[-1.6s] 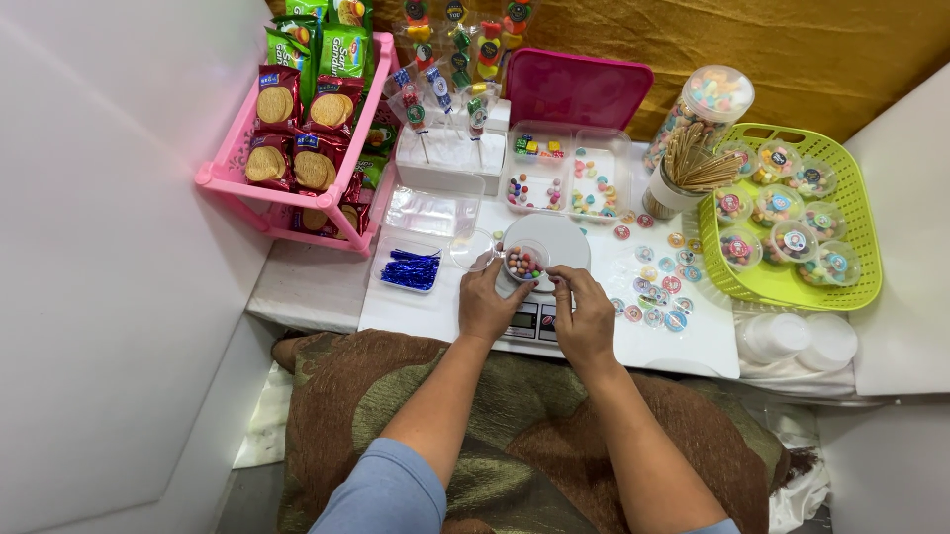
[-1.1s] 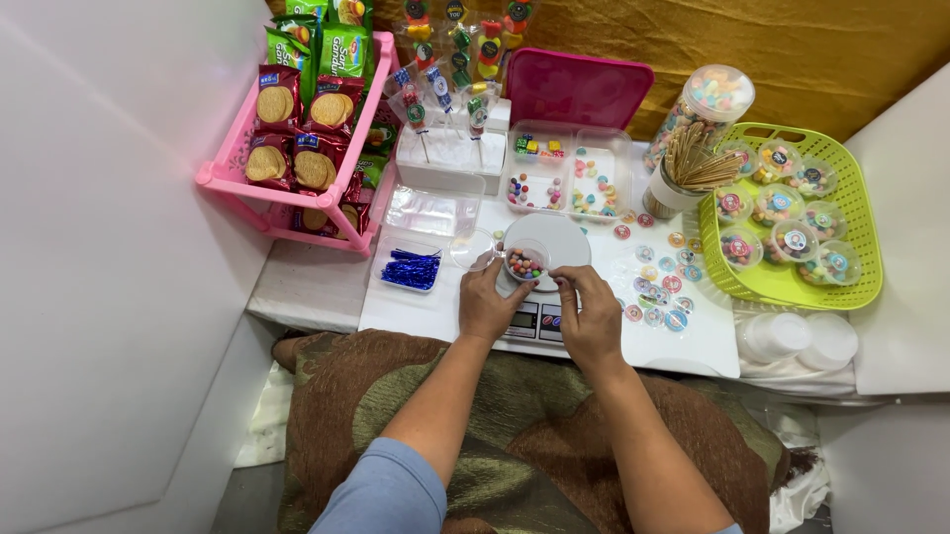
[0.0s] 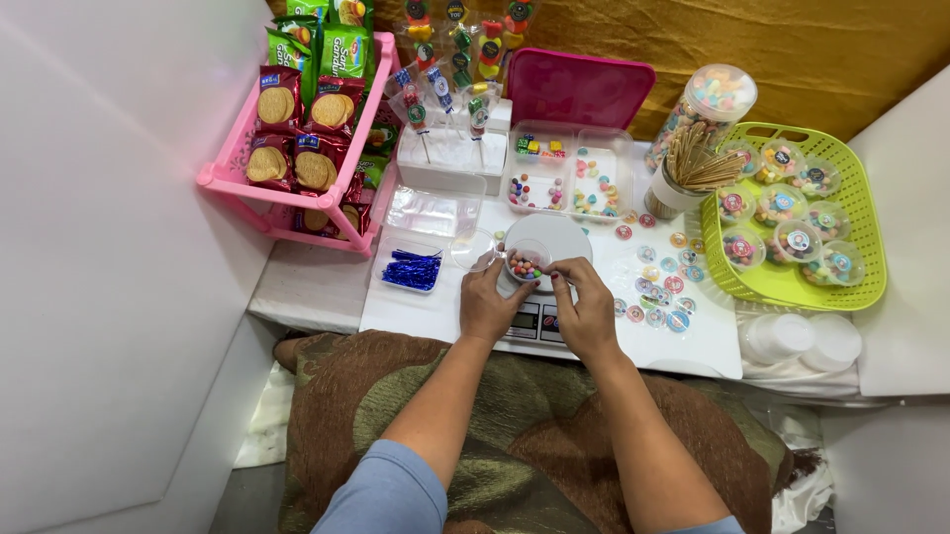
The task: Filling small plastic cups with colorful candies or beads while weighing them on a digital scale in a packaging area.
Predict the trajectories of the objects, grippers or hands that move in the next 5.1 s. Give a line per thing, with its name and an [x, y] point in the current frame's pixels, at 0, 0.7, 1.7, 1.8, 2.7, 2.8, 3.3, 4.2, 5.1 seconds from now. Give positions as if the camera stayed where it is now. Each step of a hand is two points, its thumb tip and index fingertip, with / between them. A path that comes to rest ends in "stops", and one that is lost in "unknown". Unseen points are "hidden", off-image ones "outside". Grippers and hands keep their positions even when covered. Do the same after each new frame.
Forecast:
small clear plastic spoon: [542, 268] [537, 277] [544, 267] [545, 266] [554, 255] [568, 242] [567, 191] [556, 198] [555, 197]
right hand: [558, 271]/[543, 273] [553, 282]/[539, 283] [563, 269]/[548, 275] [565, 265]/[550, 270] [575, 254]/[558, 254] [593, 237]/[576, 239] [583, 192]/[574, 187] stops

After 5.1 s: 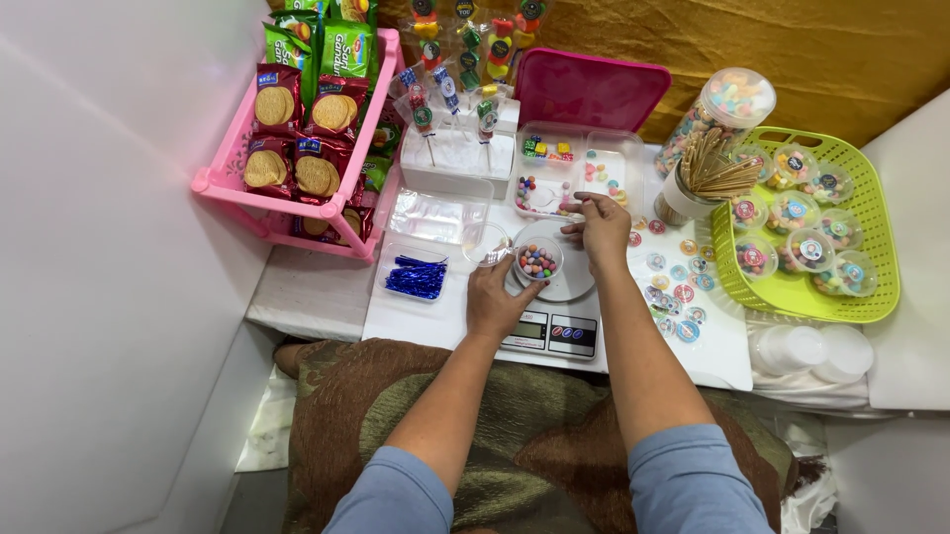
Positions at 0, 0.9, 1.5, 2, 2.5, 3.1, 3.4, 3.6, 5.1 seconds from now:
small clear plastic spoon: [564, 203] [572, 205] [555, 193] [560, 196] [591, 213] [560, 198] [554, 197] [558, 200] [599, 239]
right hand: [589, 201]/[578, 195] [603, 203]/[591, 196] [573, 192]/[558, 191] [590, 195]/[578, 191] [615, 211]/[602, 206] [580, 194]/[568, 189] [582, 195]/[569, 191] [586, 197]/[574, 193] [633, 229]/[614, 233]

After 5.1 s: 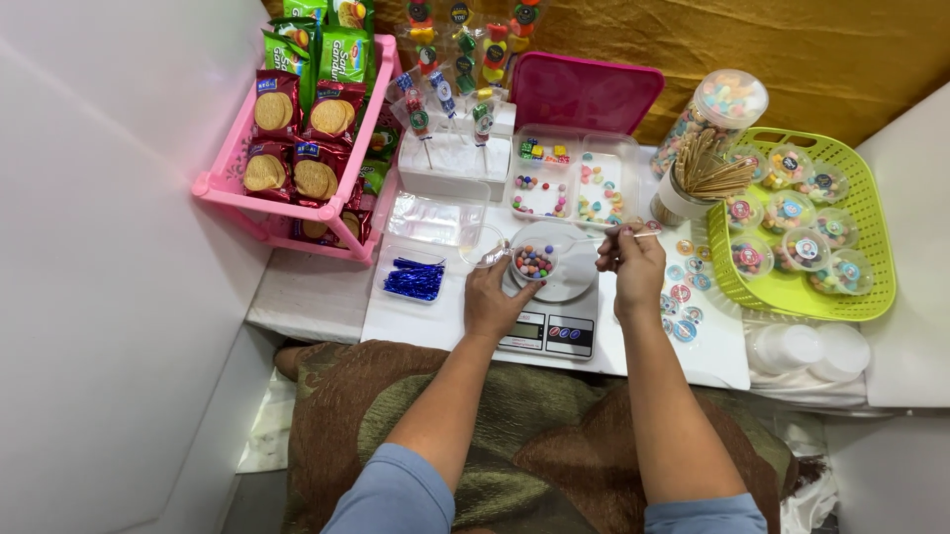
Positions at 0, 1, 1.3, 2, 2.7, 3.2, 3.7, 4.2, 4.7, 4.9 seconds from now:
small clear plastic spoon: [597, 239] [552, 185] [549, 184] [556, 193] [586, 254] [545, 281] [546, 272] [549, 277] [548, 287] [543, 284]
right hand: [630, 228]/[611, 232] [572, 182]/[560, 180] [571, 182]/[559, 177] [587, 196]/[576, 190] [623, 252]/[601, 255] [566, 290]/[551, 291] [568, 274]/[551, 277] [568, 282]/[556, 285] [563, 291]/[551, 300] [559, 289]/[546, 296]

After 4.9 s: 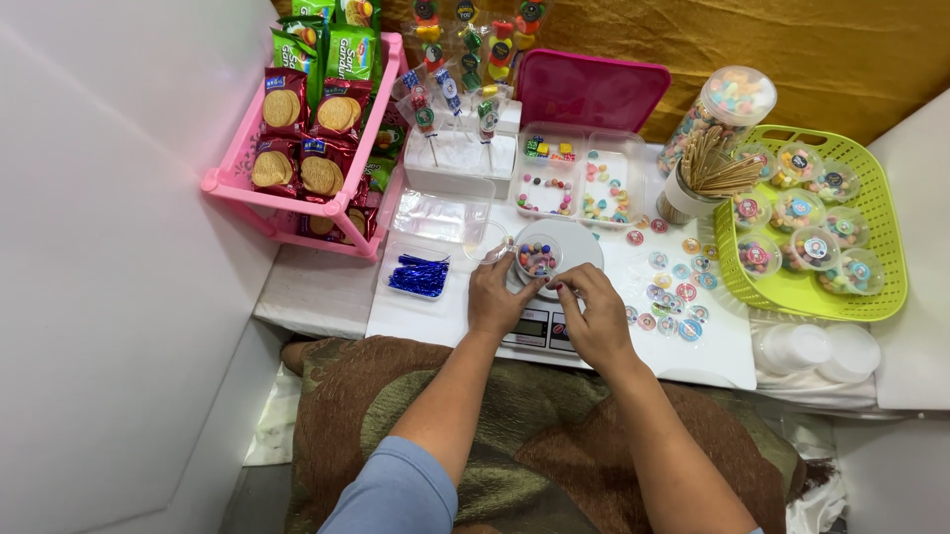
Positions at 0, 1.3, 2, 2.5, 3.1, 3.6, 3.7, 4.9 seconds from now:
small clear plastic spoon: [546, 277] [551, 273] [552, 265] [549, 257] [552, 262] [550, 270] stops
right hand: [562, 283]/[549, 289] [570, 272]/[555, 280] [566, 263]/[558, 276] [566, 252]/[552, 257] [566, 263]/[556, 263] [559, 272]/[555, 273] [565, 270]/[558, 270] [565, 274]/[556, 279]

